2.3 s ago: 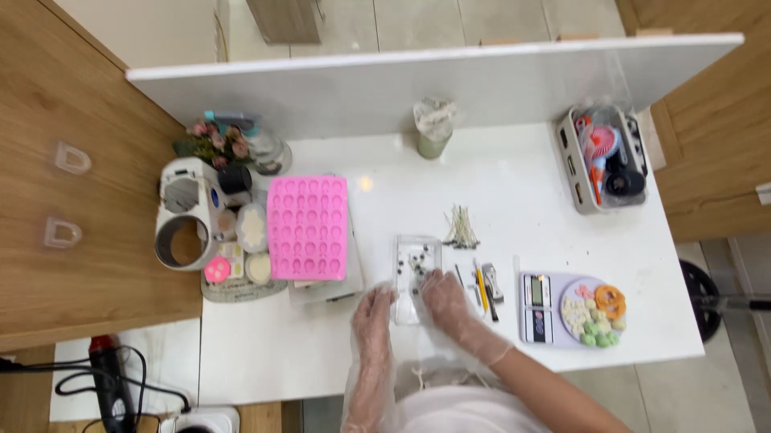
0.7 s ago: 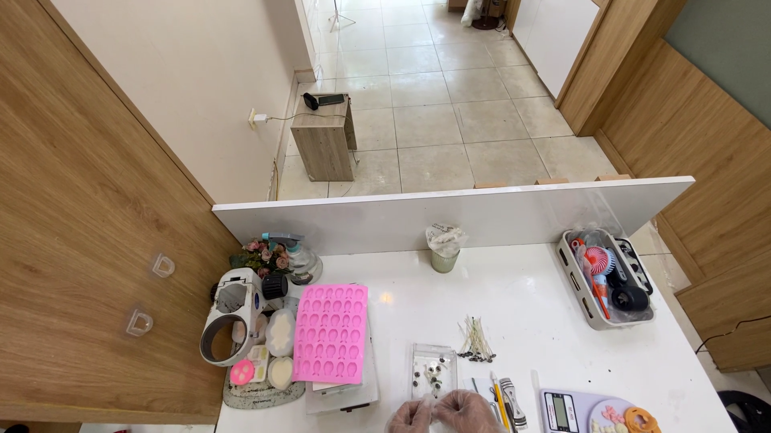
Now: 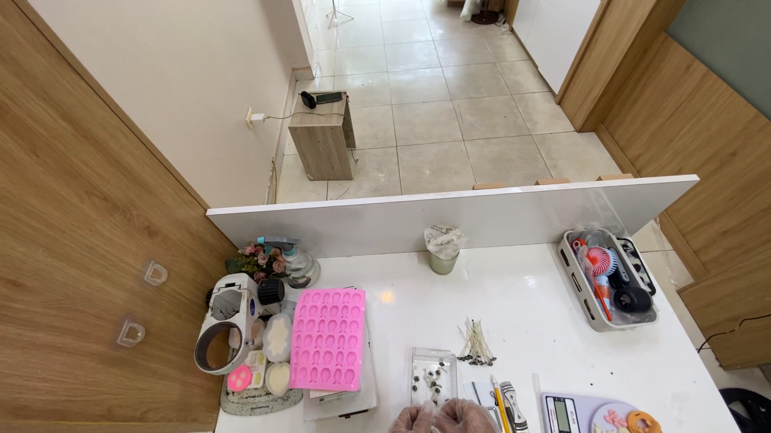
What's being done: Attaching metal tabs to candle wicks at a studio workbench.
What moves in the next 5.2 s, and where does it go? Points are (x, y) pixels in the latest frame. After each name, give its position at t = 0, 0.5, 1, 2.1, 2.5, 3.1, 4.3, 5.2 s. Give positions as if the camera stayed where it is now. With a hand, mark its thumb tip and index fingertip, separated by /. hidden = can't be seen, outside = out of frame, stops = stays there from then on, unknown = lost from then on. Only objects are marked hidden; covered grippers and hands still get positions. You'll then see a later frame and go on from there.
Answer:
white candle wick with metal tab: hidden hidden (441, 432) (445, 401) (485, 368) (469, 330) hidden hidden
white candle wick with metal tab: hidden hidden hidden hidden hidden hidden (397, 424) (446, 409)
right hand: (437, 418)/(444, 421) (451, 421)/(452, 425) (455, 423)/(454, 430) (450, 409)/(454, 405) (487, 368)/(485, 371) (471, 332)/(478, 339) (443, 384)/(454, 386) (451, 409)/(450, 416)

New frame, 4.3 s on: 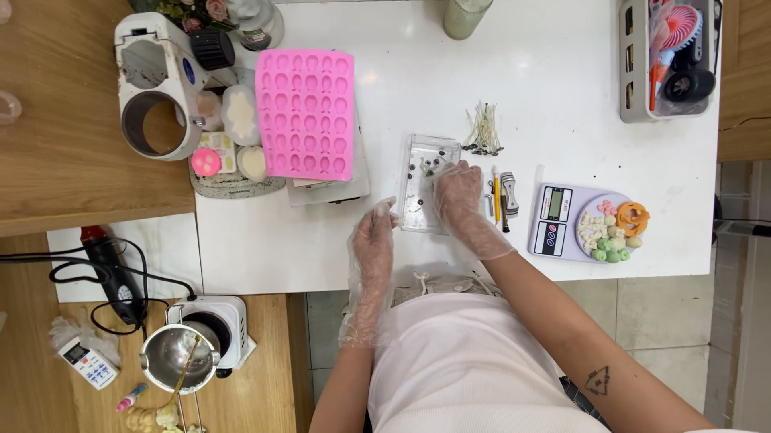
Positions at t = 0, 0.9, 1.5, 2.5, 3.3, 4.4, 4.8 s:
white candle wick with metal tab: (393, 216) (453, 205) (444, 211) (450, 204) (456, 207) (459, 211) (464, 204)
left hand: (383, 210)/(391, 203) (449, 210)/(450, 198) (434, 209)/(443, 199) (436, 211)/(441, 199) (456, 219)/(457, 210) (448, 199)/(458, 212) (454, 198)/(467, 209)
right hand: (441, 182)/(452, 184) (460, 206)/(455, 212) (449, 218)/(450, 203) (455, 207)/(449, 199) (458, 204)/(467, 216) (479, 179)/(481, 199) (470, 203)/(467, 205)

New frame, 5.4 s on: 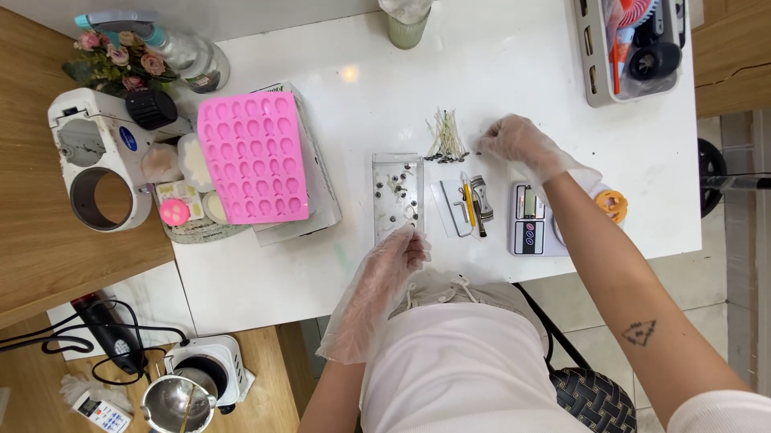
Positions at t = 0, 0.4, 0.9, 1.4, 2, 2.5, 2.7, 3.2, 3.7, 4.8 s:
white candle wick with metal tab: (481, 143) (467, 144) (466, 144) (463, 153) (463, 153) (463, 153) (463, 153) (463, 153) (463, 153) hidden
white candle wick with metal tab: hidden hidden hidden hidden (364, 275) (392, 233) (397, 232) (396, 234) (397, 229) (463, 134)
left hand: (405, 231)/(417, 240) (406, 229)/(418, 238) (396, 234)/(406, 243) (356, 254)/(367, 261) (350, 271)/(362, 276) (388, 240)/(397, 238) (392, 241)/(401, 245) (395, 245)/(400, 248) (393, 239)/(407, 246) (376, 244)/(381, 244)
right hand: (476, 146)/(488, 144) (462, 139)/(480, 145) (468, 137)/(478, 146) (417, 192)/(426, 194) (403, 209)/(417, 198) (395, 234)/(399, 228) (402, 233)/(401, 228) (396, 245)/(395, 242) (412, 224)/(400, 235) (457, 132)/(476, 135)

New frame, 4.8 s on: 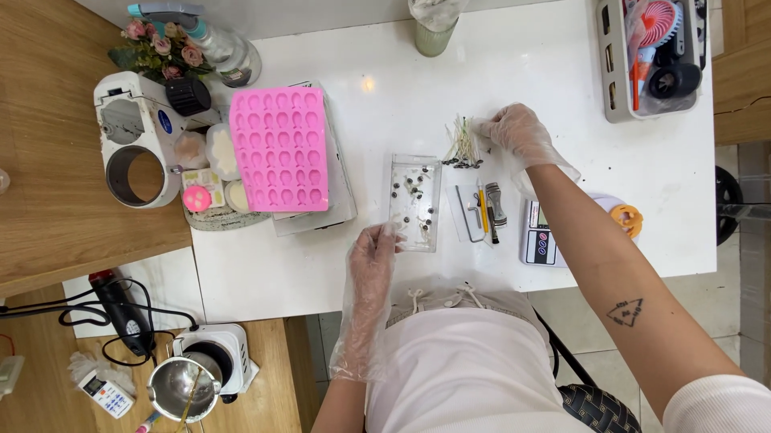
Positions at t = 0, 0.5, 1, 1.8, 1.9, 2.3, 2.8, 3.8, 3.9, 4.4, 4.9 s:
white candle wick with metal tab: (481, 130) (489, 141) (495, 149) (489, 143) (487, 145) (488, 149) (484, 149) (484, 152) (484, 153) stops
right hand: (475, 128)/(493, 132) (489, 134)/(497, 133) (504, 152)/(505, 146) (489, 143)/(498, 140) (488, 148)/(490, 140) (496, 152)/(495, 144) (486, 144)/(497, 139) (493, 157)/(495, 145) (493, 153)/(496, 146) (488, 157)/(494, 153) (485, 156)/(491, 155)

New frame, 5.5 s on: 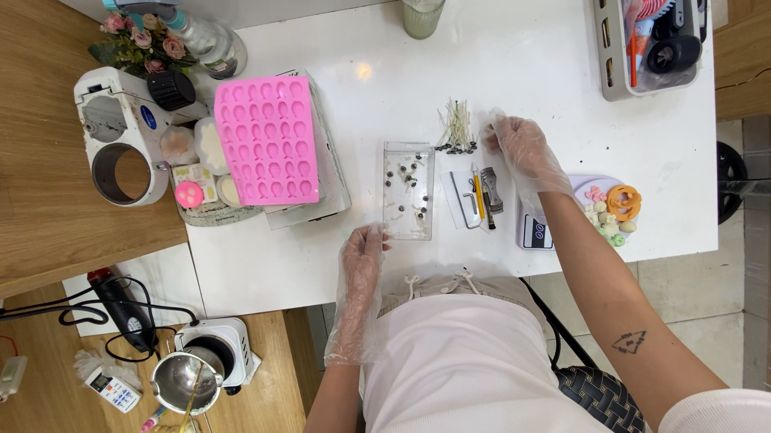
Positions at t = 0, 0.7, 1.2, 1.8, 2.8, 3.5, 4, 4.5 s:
white candle wick with metal tab: hidden hidden (373, 239) (377, 242) (374, 249) (413, 218) (415, 228) (424, 227)
left hand: (376, 229)/(383, 231) (371, 231)/(376, 232) (360, 231)/(367, 231) (365, 232)/(373, 235) (362, 240)/(370, 240) (391, 220)/(406, 212) (406, 228)/(414, 232) (412, 224)/(423, 230)
right hand: (494, 112)/(486, 136) (482, 140)/(483, 138) (428, 201)/(429, 196) (410, 213)/(414, 206) (408, 207)/(424, 210) (422, 224)/(421, 216) (419, 234)/(418, 226) (426, 235)/(425, 223)

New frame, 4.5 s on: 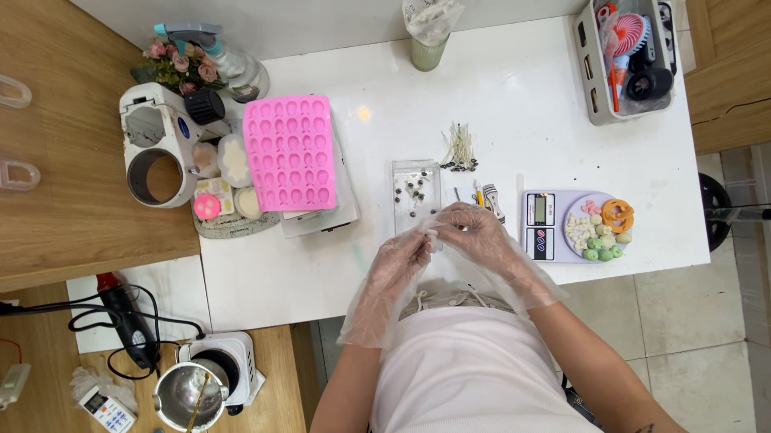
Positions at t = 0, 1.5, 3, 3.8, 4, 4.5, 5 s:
white candle wick with metal tab: (430, 231) (432, 217) (430, 216) (483, 141) (472, 138) (472, 136) hidden
left hand: (418, 229)/(429, 236) (426, 220)/(426, 222) (425, 219)/(426, 223) (412, 213)/(417, 221) (411, 215)/(415, 223) (410, 209)/(414, 217) (394, 191)/(406, 190)
right hand: (433, 235)/(431, 226) (438, 219)/(440, 224) (435, 214)/(436, 217) (485, 138)/(490, 141) (472, 137)/(478, 138) (473, 129)/(479, 140) (441, 189)/(440, 200)

